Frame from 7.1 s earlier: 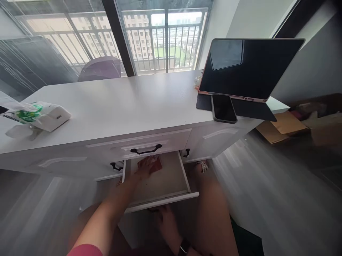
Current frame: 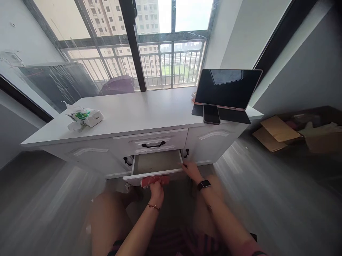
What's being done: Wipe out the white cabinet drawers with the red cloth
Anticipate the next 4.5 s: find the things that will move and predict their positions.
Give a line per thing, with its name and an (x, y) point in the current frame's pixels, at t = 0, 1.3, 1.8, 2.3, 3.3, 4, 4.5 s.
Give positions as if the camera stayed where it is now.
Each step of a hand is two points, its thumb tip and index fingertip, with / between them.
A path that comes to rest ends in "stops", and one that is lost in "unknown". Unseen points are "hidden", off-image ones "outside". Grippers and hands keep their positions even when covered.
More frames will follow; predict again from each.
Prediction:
red cloth: (155, 181) (149, 189) (137, 214) (145, 208) (155, 222) (152, 254) (156, 241)
white middle drawer: (157, 171) (155, 174) (156, 175) (155, 162) stops
left hand: (162, 179)/(157, 180) (160, 186)/(156, 186) (138, 215)/(134, 214) (133, 200)/(133, 196) (150, 219)/(151, 215) (153, 235)/(149, 226) (152, 240)/(163, 238)
right hand: (179, 162)/(184, 170) (175, 165)/(178, 170) (157, 186)/(152, 183) (158, 168)/(158, 165) (161, 245)/(160, 216) outside/(158, 245) (161, 255)/(163, 222)

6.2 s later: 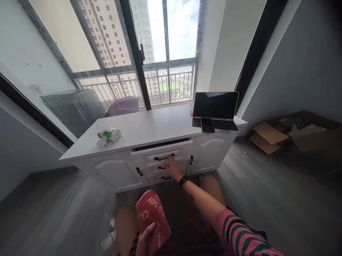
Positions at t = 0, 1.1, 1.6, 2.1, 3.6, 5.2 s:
red cloth: (153, 219) (167, 155) (177, 162) (185, 168) (173, 170) (154, 154)
white top drawer: (163, 155) (166, 179) (169, 179) (169, 180) stops
left hand: (154, 223)/(149, 213) (170, 160)/(170, 159) unknown
right hand: (166, 163)/(166, 159) (171, 192)/(170, 191) (171, 193)/(171, 191) stops

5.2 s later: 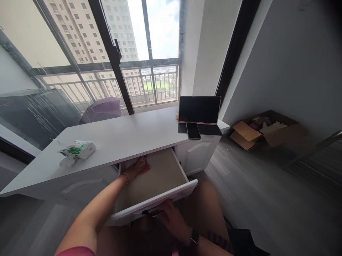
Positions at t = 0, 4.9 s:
white top drawer: (153, 198) (149, 163)
right hand: (160, 218)/(158, 213) (158, 185)/(156, 178)

